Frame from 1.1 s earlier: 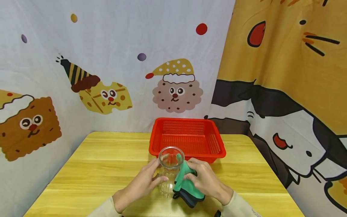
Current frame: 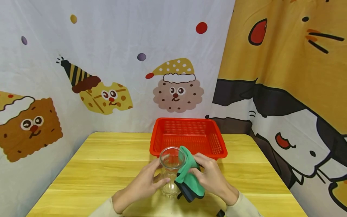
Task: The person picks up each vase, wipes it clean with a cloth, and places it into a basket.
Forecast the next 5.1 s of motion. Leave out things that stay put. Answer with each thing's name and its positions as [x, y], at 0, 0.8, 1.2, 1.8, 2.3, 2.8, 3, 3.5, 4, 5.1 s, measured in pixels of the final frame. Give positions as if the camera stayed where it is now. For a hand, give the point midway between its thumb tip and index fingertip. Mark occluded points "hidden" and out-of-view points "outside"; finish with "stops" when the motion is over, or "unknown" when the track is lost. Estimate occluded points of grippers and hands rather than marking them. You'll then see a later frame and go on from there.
green and gray cloth: [189, 175] [199, 173] [198, 177] [193, 176] [190, 177] [189, 179] [188, 179] [190, 181] [190, 183] [196, 194]
right hand: [187, 166] [197, 166] [196, 170] [189, 167] [186, 169] [185, 171] [185, 172] [184, 174] [185, 176] [189, 189]

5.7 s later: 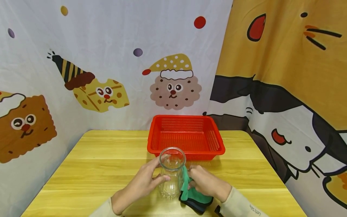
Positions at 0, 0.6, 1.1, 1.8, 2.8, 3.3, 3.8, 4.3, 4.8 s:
green and gray cloth: [194, 192] [194, 192] [194, 192] [192, 189] [190, 181] [188, 178] stops
right hand: [187, 188] [187, 186] [186, 184] [184, 180] [183, 170] [184, 164] [186, 162] [184, 165] [184, 167]

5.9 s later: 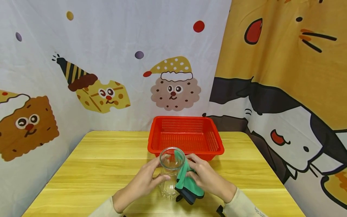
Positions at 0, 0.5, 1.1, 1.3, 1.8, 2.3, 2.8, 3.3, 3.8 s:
green and gray cloth: [188, 180] [189, 183] [191, 186] [192, 189] [194, 190] [194, 191] [194, 190] stops
right hand: [182, 169] [183, 171] [184, 177] [185, 180] [186, 183] [185, 184] [185, 182] [184, 178] [185, 174]

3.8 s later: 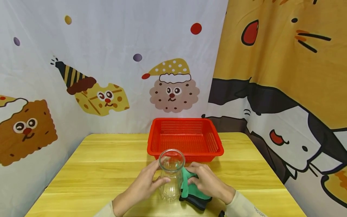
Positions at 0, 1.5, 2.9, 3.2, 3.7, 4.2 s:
green and gray cloth: [194, 189] [190, 181] stops
right hand: [184, 176] [184, 167] [185, 165] [184, 165] [184, 167] [183, 168]

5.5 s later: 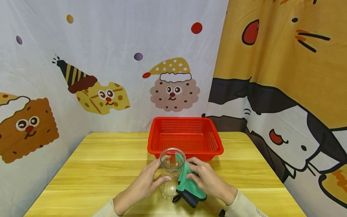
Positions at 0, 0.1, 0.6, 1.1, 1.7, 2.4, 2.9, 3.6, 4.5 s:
green and gray cloth: [190, 183] [190, 183] [190, 186] [191, 188] [192, 190] [193, 191] [193, 191] [193, 191] [192, 188]
right hand: [184, 171] [184, 171] [184, 176] [185, 181] [186, 183] [186, 186] [185, 184] [185, 182] [185, 175]

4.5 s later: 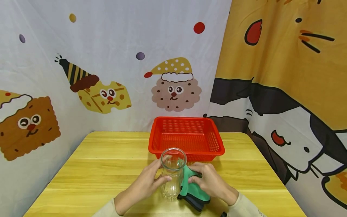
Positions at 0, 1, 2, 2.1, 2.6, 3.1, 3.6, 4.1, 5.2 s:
green and gray cloth: [193, 189] [192, 181] [192, 178] [192, 178] [193, 178] [194, 177] [195, 174] [196, 172] [194, 171]
right hand: [186, 175] [186, 169] [187, 165] [187, 165] [188, 166] [190, 165] [192, 164] [193, 162] [191, 161]

